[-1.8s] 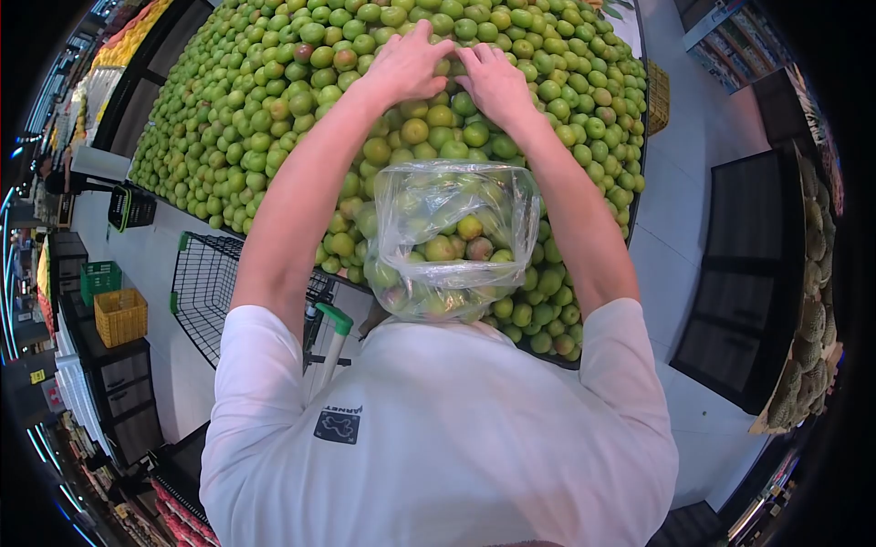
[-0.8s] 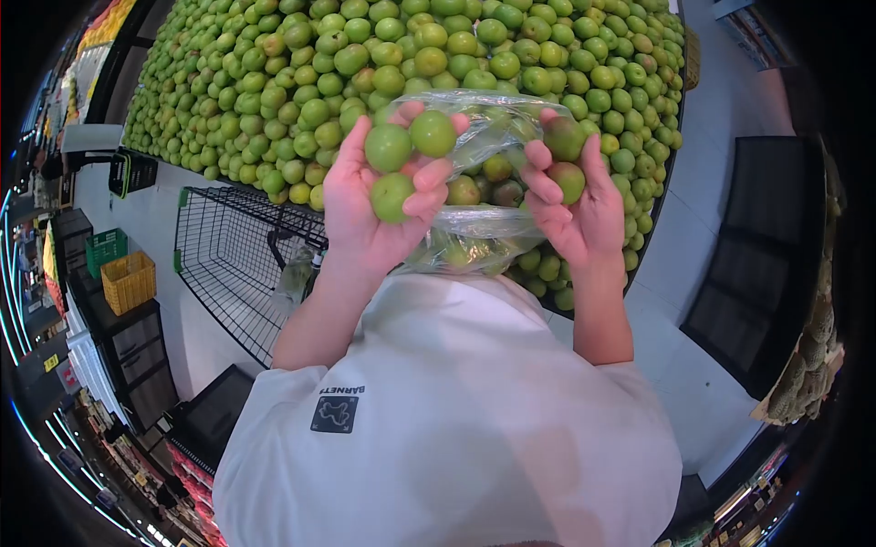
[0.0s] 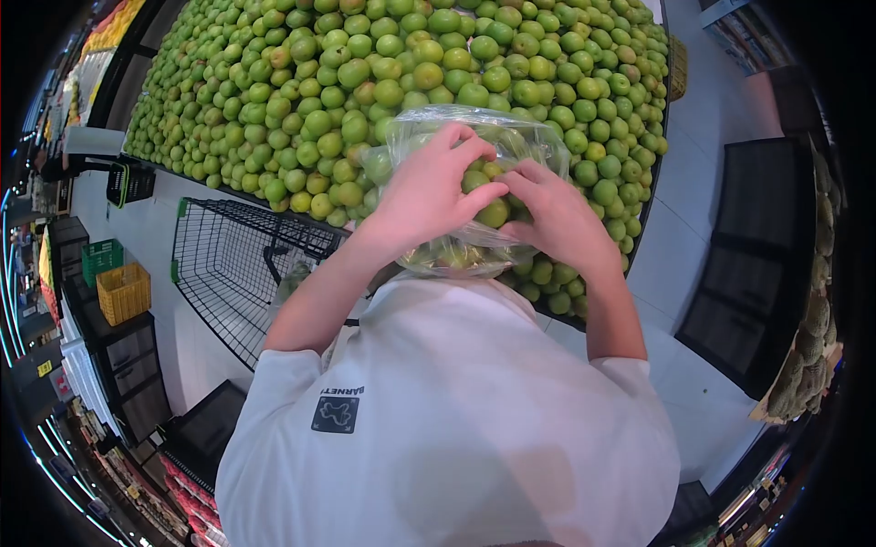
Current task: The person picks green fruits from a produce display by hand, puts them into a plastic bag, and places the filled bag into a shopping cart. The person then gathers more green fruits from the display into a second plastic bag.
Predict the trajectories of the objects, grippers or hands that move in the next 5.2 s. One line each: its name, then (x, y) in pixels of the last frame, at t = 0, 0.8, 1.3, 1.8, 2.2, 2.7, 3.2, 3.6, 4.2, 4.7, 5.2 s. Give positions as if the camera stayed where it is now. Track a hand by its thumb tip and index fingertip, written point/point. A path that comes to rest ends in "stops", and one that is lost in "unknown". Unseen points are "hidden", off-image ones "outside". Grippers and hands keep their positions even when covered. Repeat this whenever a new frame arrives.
pair of green fruits: hidden hidden hidden hidden hidden hidden outside (557, 122) (550, 153) (549, 153) (502, 156)
pair of green fruits: hidden hidden hidden hidden hidden hidden hidden hidden hidden (396, 52) (466, 144)
left hand: (500, 195)/(496, 158) (424, 205)/(426, 165) (371, 196)/(377, 193) (416, 169)/(425, 140) (403, 138)/(400, 132) (392, 23)/outside (392, 20)/outside (388, 16)/outside (393, 15)/outside (378, 28)/(420, 34) (472, 163)/(458, 126)
right hand: (507, 238)/(499, 197) (490, 218)/(470, 161) (470, 202)/(454, 166) (465, 196)/(452, 159) (459, 60)/(456, 33) outside outside (590, 94)/(546, 97) (579, 135)/(541, 118) (580, 130)/(541, 113) (485, 166)/(495, 126)

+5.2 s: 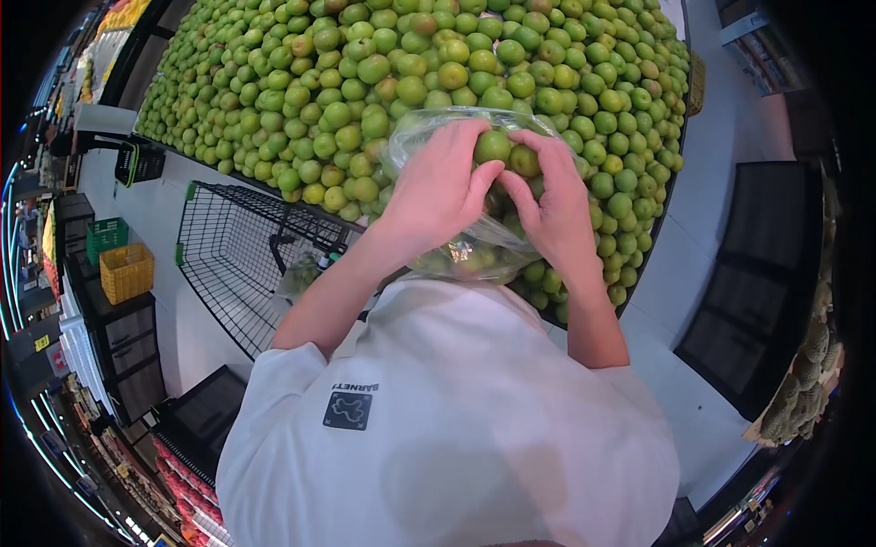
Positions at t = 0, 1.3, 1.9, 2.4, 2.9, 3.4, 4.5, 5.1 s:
clear plastic bag of green fruits: (475, 196) (475, 196) (475, 196) (475, 196) (475, 196) (475, 196) (521, 195) (513, 211)
pair of green fruits: hidden (527, 41) (595, 108) (577, 149) (517, 147) hidden hidden hidden
handful of three green fruits: hidden (456, 65) (452, 66) (418, 115) (490, 155) hidden hidden hidden
left hand: (495, 168)/(483, 130) (468, 83)/(473, 47) (459, 89)/(463, 50) (370, 79)/(441, 62) (519, 171)/(502, 126) (473, 165)/(468, 113) (405, 126)/(418, 124) (397, 194)/(405, 186)
right hand: (507, 173)/(520, 133) (528, 53)/(520, 21) (619, 90)/(587, 62) (611, 134)/(568, 104) (513, 159)/(516, 118) (531, 170)/(548, 135) (658, 169)/(639, 167) (658, 139)/(636, 138)

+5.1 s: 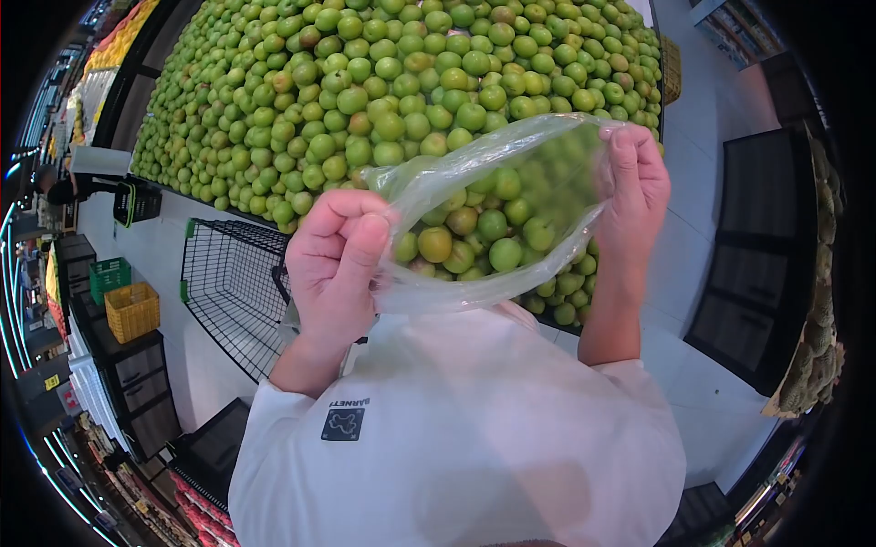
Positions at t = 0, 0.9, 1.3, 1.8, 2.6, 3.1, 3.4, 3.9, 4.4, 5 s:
clear plastic bag of green fruits: (486, 222) (506, 207) (481, 208) (476, 209) (487, 202) stops
pair of green fruits: hidden hidden hidden hidden hidden hidden (441, 43) (408, 166) (494, 188) hidden
pair of green fruits: hidden hidden hidden hidden hidden (482, 26) (536, 30) (631, 167) (518, 198) hidden
left hand: (375, 218)/(382, 211) (466, 208)/(478, 195) (457, 184)/(484, 144) (431, 250)/(442, 226) (486, 78)/(485, 49) (479, 78)/(484, 47) (449, 28)/(441, 21) (363, 119)/(444, 125) (493, 216)/(496, 172) (344, 107)/(345, 81)
right hand: (623, 131)/(601, 134) (484, 238)/(471, 177) (516, 270)/(492, 210) (522, 182)/(526, 130) (497, 31)/(508, 6) (480, 36)/(485, 9) (556, 11)/(531, 9) (660, 167)/(628, 117) (507, 210)/(509, 160) (581, 98)/(578, 80)

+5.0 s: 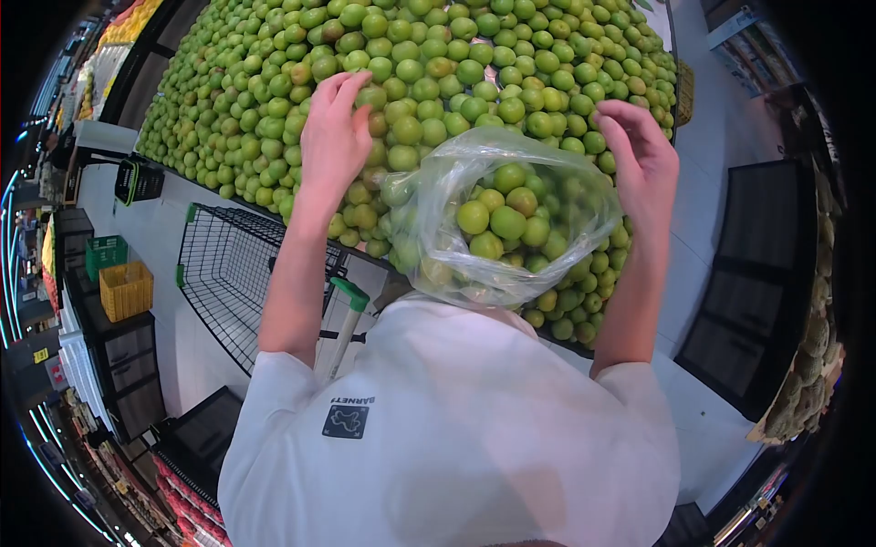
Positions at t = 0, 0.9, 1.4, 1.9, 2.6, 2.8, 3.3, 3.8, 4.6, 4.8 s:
pair of green fruits: (371, 107) (366, 96) (374, 92) (405, 173) (474, 213) (511, 179) hidden hidden hidden hidden
handful of green fruits: hidden (514, 110) (508, 104) (574, 98) (563, 228) (528, 198) hidden hidden hidden hidden
left hand: (364, 106)/(368, 80) (361, 115)/(377, 80) (323, 91)/(384, 64) (323, 151)/(425, 139) (471, 206)/(494, 179) (506, 202)/(518, 147) (493, 204)/(492, 142) (466, 142)/(459, 141) (459, 137)/(463, 147) (450, 137)/(455, 145)
right hand: (603, 122)/(601, 104) (532, 128)/(508, 98) (517, 120)/(505, 89) (579, 88)/(580, 70) (558, 228)/(556, 182) (516, 198)/(524, 161) (517, 204)/(528, 157) (549, 177)/(565, 139) (565, 197)/(566, 200) (574, 187)/(570, 195)

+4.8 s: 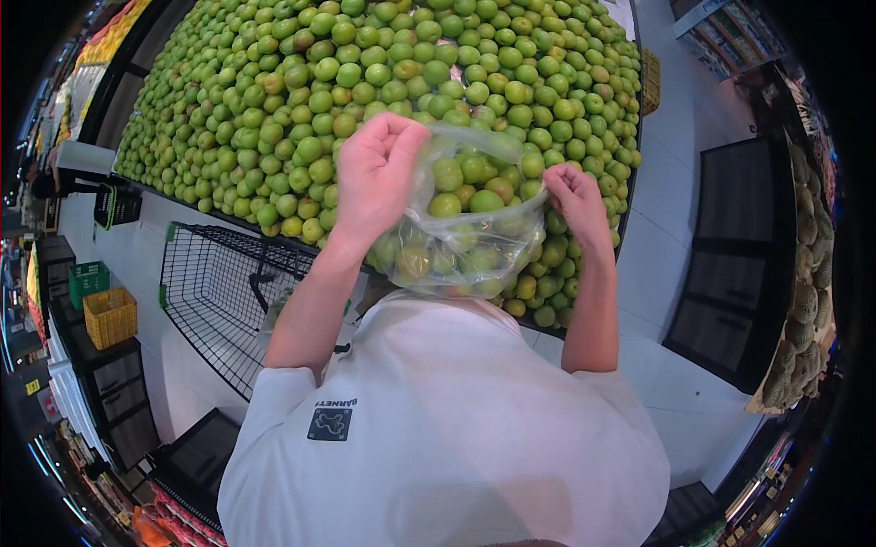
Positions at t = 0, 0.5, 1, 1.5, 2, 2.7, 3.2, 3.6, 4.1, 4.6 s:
clear plastic bag of green fruits: (465, 213) (472, 202) (442, 247) (420, 254) (296, 347) (220, 382) (213, 313) (246, 291) (265, 284) (255, 286)
left hand: (418, 130)/(423, 138) (366, 125)/(379, 138) (446, 159)/(468, 172) (503, 254)/(475, 149) (461, 281)/(457, 226) (215, 364)/(185, 351) (187, 313)/(184, 308) (224, 291)/(226, 292) (271, 295)/(272, 293) (280, 294)/(279, 295)
right hand: (544, 174)/(540, 182) (602, 180)/(595, 185) (478, 212)/(485, 151) (510, 177)/(501, 178) (401, 281)/(373, 283) (345, 388)/(333, 380) (321, 364)/(307, 351) (299, 331)/(299, 325) (283, 324)/(285, 318) (265, 320)/(268, 314)

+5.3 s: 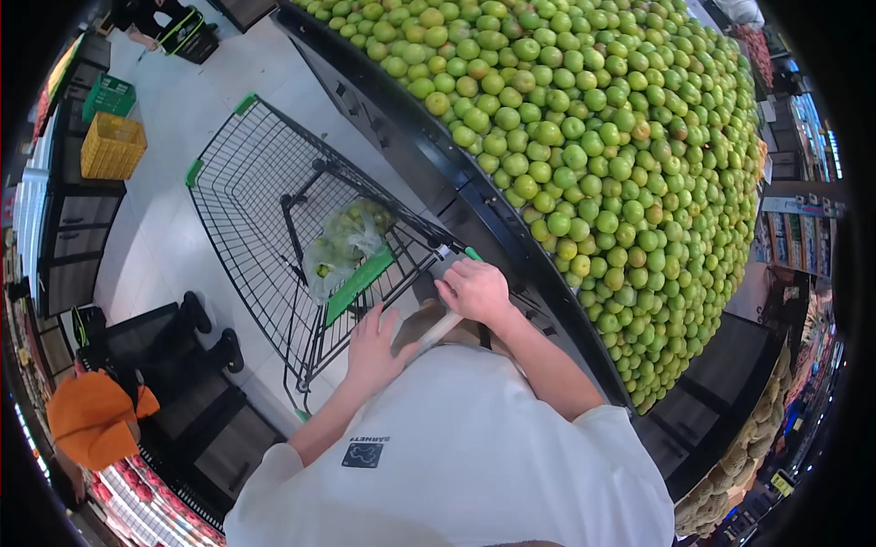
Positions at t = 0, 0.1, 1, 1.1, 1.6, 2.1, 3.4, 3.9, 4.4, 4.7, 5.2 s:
black wire shopping cart with green trim: (301, 232) (297, 229) (273, 177) (269, 172) (252, 144) (247, 131) (242, 114) stops
clear bag of green vegetables: (327, 263) (327, 263) (327, 263) (327, 263) (327, 263) (327, 263) (261, 177) (268, 178) stops
left hand: (416, 342)/(397, 310) (407, 333)/(391, 309) (332, 228)/(322, 225) (326, 222)/(314, 218) (286, 180)/(278, 178) (237, 140)/(237, 156) (244, 167)/(228, 155) (253, 174)/(246, 168) (242, 182)/(236, 175) (245, 172)/(240, 171) (239, 176)/(239, 182)
right hand: (442, 284)/(455, 287) (439, 279)/(454, 282) (382, 191)/(397, 193) (369, 180)/(384, 182) (326, 140)/(339, 140) (300, 115)/(312, 116) (293, 105)/(308, 106) stops

